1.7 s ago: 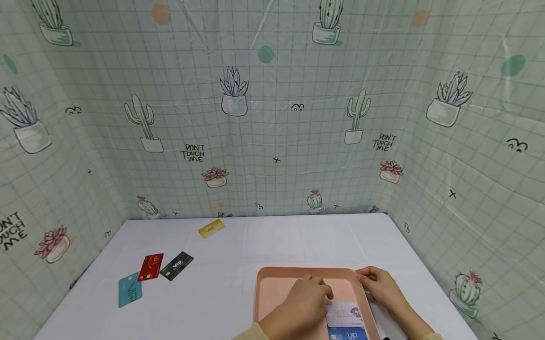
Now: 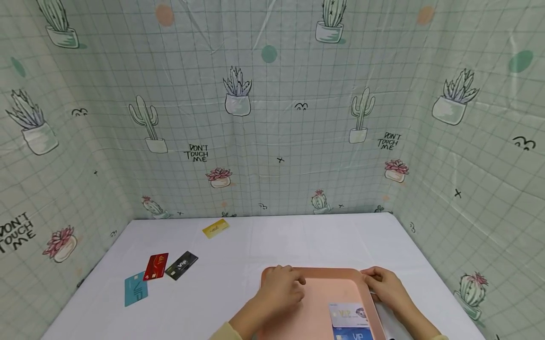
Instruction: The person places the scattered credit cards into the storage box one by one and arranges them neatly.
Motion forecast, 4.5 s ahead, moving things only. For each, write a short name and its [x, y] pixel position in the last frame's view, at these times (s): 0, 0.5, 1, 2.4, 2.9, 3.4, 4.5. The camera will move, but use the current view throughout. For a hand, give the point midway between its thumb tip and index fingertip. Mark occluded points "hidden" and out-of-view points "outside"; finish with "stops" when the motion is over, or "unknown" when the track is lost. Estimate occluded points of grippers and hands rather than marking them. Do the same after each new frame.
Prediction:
left hand: [303, 286] [294, 281] [286, 277] [246, 276] [227, 277] [213, 276] [184, 277]

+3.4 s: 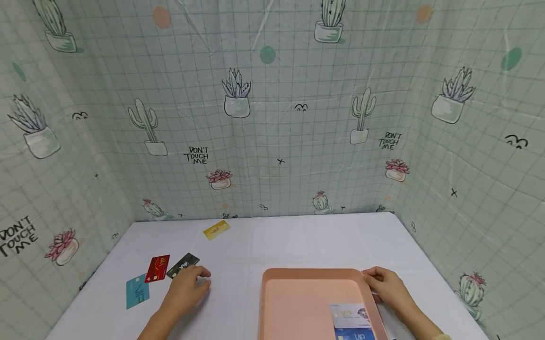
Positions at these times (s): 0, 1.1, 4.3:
left hand: [214, 278] [185, 278] unknown

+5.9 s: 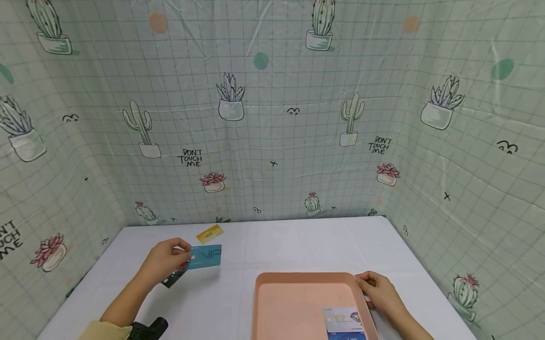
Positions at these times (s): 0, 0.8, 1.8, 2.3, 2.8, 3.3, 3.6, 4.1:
teal VIP card: [204, 257] [233, 257] [280, 270] [294, 276] [306, 284] [311, 288] [316, 288] [328, 290]
left hand: [194, 251] [222, 252] [269, 263] [286, 269] [299, 278] [304, 280] [307, 280] [317, 282]

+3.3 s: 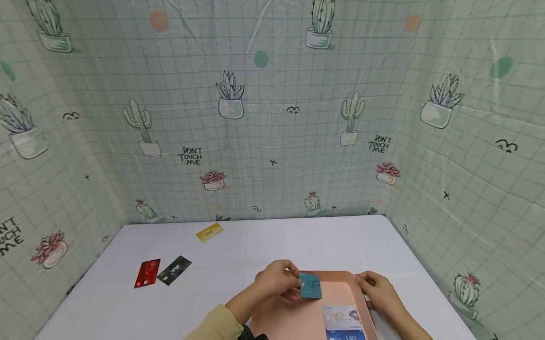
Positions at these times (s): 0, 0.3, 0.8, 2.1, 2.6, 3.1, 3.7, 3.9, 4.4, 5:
teal VIP card: [310, 286] [315, 287] [327, 289] [337, 296] stops
left hand: [303, 279] [306, 278] [316, 281] [316, 277] [292, 262] [274, 252] [253, 248] [249, 249] [242, 250] [232, 251]

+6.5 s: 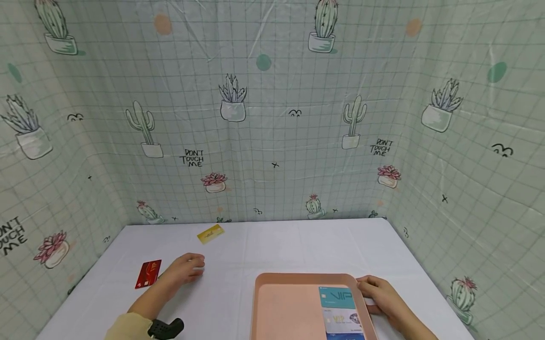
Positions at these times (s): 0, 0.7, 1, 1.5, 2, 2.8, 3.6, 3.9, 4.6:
black VIP card: [178, 269] [178, 269] [184, 265] [180, 268] [177, 270] [177, 271] [171, 279] [176, 275] [186, 269]
left hand: [207, 255] [193, 260] [188, 260] [179, 261] [178, 267] [175, 270] [174, 267] [176, 263] [190, 257]

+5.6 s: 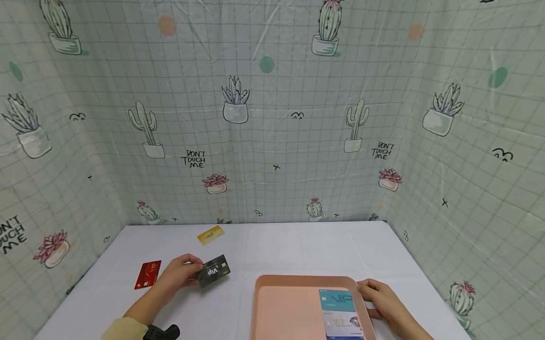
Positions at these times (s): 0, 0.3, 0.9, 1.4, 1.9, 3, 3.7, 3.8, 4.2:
black VIP card: [213, 270] [214, 272] [220, 273] [230, 274] [238, 277] [257, 286] [262, 292] [262, 295] [266, 299]
left hand: [206, 263] [208, 265] [213, 266] [222, 267] [230, 268] [249, 277] [255, 281] [255, 282] [259, 285]

